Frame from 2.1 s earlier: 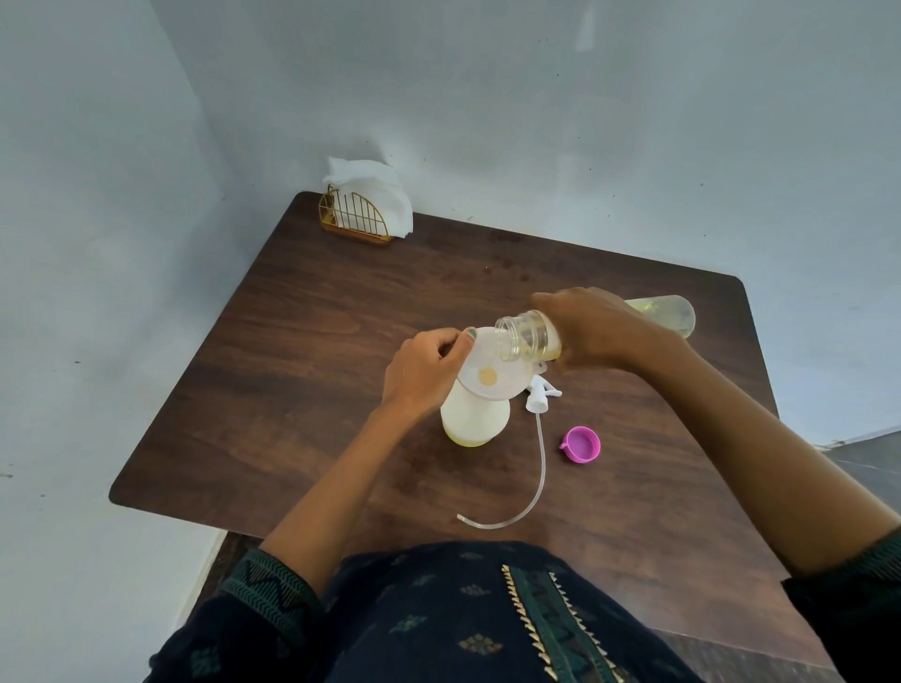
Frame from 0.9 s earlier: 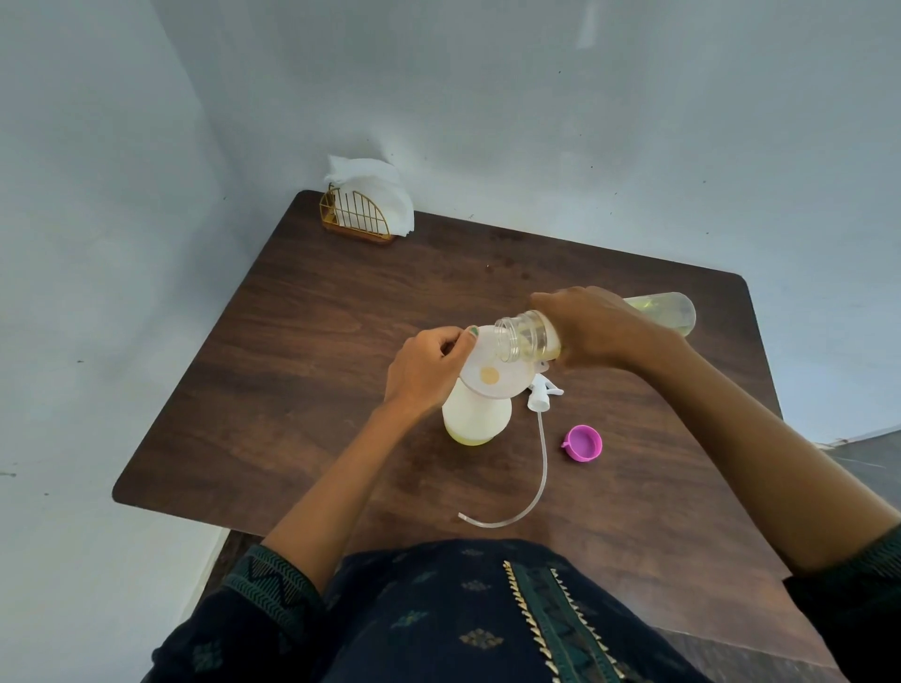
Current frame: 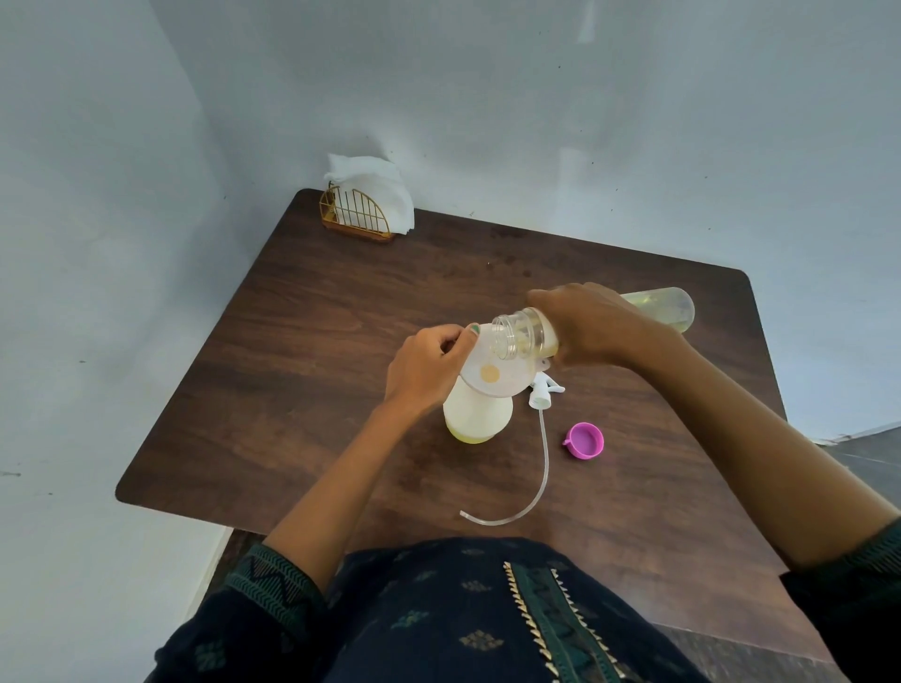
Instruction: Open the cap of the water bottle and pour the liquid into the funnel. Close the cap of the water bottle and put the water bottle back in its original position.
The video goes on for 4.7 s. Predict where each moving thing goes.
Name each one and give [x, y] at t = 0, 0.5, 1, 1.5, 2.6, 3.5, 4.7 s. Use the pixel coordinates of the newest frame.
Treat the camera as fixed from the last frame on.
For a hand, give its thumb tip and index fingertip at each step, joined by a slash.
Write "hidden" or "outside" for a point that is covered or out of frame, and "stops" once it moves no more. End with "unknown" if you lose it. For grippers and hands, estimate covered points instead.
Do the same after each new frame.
clear water bottle: [593, 323] [592, 321] [592, 321] [594, 320] [591, 337] [585, 227] [539, 187]
purple bottle cap: [584, 441] [584, 441] [584, 441] [584, 441] [584, 441] [584, 441] [624, 297]
left hand: [473, 324]/[460, 367] [472, 325]/[464, 362] [474, 324]/[466, 363] [474, 324]/[462, 364] [478, 322]/[466, 364] [607, 277]/[585, 227] [580, 229]/[554, 206]
right hand: [544, 355]/[536, 319] [540, 355]/[535, 317] [541, 354]/[535, 317] [538, 354]/[536, 317] [543, 362]/[537, 324] [547, 201]/[561, 162] [598, 295]/[600, 293]

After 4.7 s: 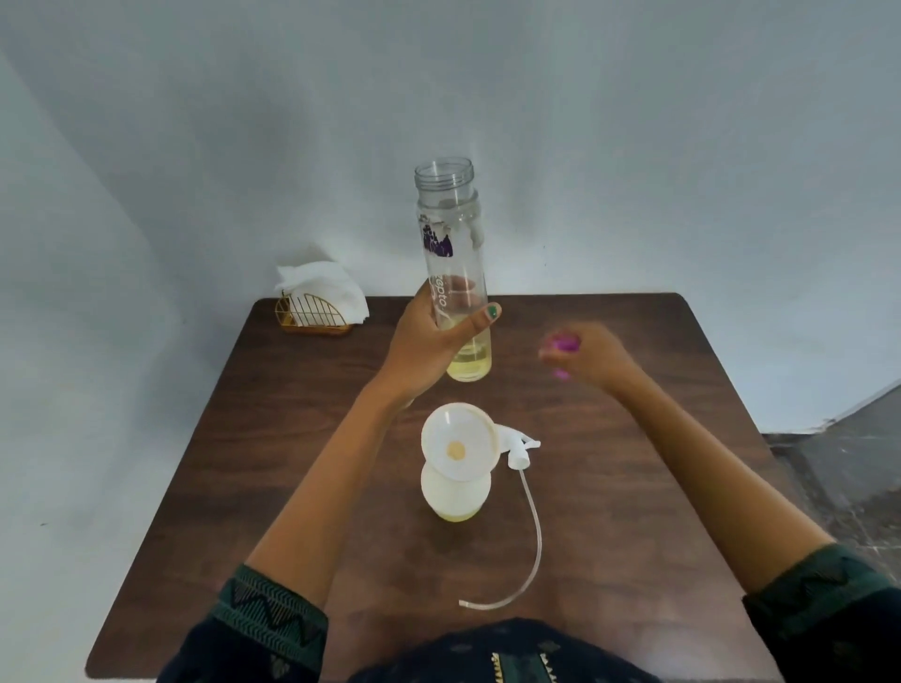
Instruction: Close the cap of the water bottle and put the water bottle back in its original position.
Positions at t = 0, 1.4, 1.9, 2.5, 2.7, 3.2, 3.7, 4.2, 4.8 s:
clear water bottle: [456, 279] [464, 290] [461, 291] [454, 294] [451, 295] [452, 297] [438, 307] [420, 295] [407, 270]
purple bottle cap: [563, 352] [473, 180] [468, 186] [456, 189] [447, 185] [450, 199] [430, 220] [415, 256] [400, 233]
left hand: [499, 309]/[476, 290] [497, 310]/[476, 285] [492, 312]/[469, 287] [488, 314]/[463, 289] [482, 315]/[460, 288] [482, 320]/[461, 295] [473, 326]/[449, 305] [445, 314]/[416, 288] [432, 293]/[391, 274]
right hand: [542, 353]/[544, 350] [413, 178]/[494, 181] [421, 158]/[467, 184] [420, 129]/[507, 182] [436, 173]/[417, 168] [408, 162]/[458, 196] [413, 240]/[413, 212] [411, 275]/[402, 246] [403, 252]/[394, 223]

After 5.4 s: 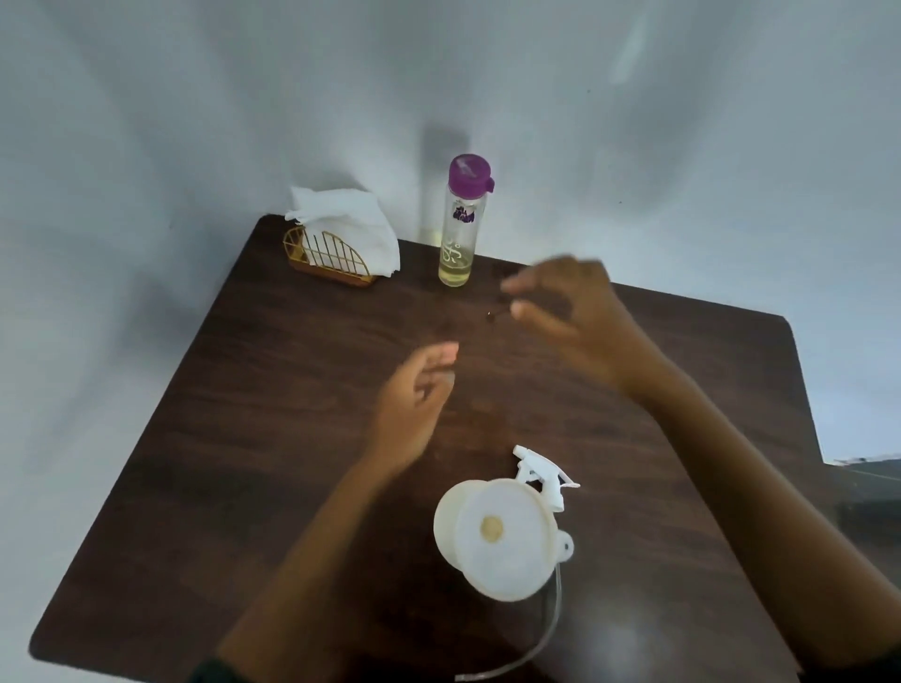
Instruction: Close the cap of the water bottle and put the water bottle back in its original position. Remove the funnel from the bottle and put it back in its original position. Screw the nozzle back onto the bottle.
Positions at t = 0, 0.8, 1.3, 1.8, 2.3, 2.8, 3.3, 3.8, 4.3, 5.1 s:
white plastic funnel: [505, 539] [498, 529] [499, 535] [511, 535] [519, 532] [524, 429] [530, 314] [527, 294] stops
left hand: [448, 376]/[458, 346] [485, 553]/[459, 495] [484, 553]/[460, 494] [486, 555]/[463, 491] [432, 504]/[466, 516] [479, 411]/[515, 391] [512, 295]/[515, 293] [519, 267]/[498, 272] [488, 296]/[481, 291] [432, 512]/[437, 485]
right hand: [513, 304]/[501, 290] [527, 522]/[516, 468] [535, 528]/[514, 493] [550, 529]/[523, 491] [565, 530]/[536, 486] [563, 428]/[544, 388] [538, 345]/[538, 305] [539, 327]/[558, 278] [564, 344]/[565, 324] [542, 501]/[567, 483]

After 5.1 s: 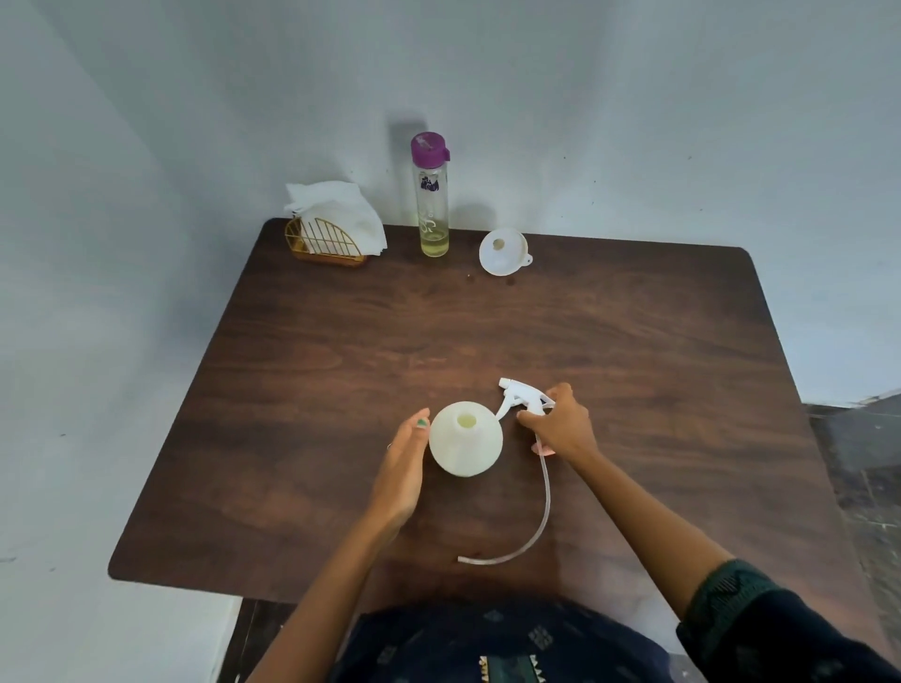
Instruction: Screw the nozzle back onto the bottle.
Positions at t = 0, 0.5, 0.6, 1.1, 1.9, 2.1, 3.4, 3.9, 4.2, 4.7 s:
white spray nozzle with tube: [532, 401] [556, 313] [548, 285] [488, 141] [396, 227] [394, 231] [476, 384] [467, 396] [476, 398] [477, 397]
left hand: [421, 420]/[427, 406] [489, 487]/[495, 532] [502, 481]/[503, 515] [484, 428]/[484, 426] [494, 409]/[492, 384] [535, 416]/[521, 387] [477, 420]/[468, 400] [482, 430]/[465, 403] [475, 433]/[471, 408] [481, 428]/[470, 408]
right hand: [522, 416]/[544, 401] [545, 323]/[569, 314] [536, 298]/[562, 285] [477, 173]/[515, 140] [390, 263]/[422, 200] [388, 266]/[418, 202] [458, 415]/[464, 386] [455, 423]/[473, 420] [441, 419]/[476, 403] [460, 427]/[474, 414]

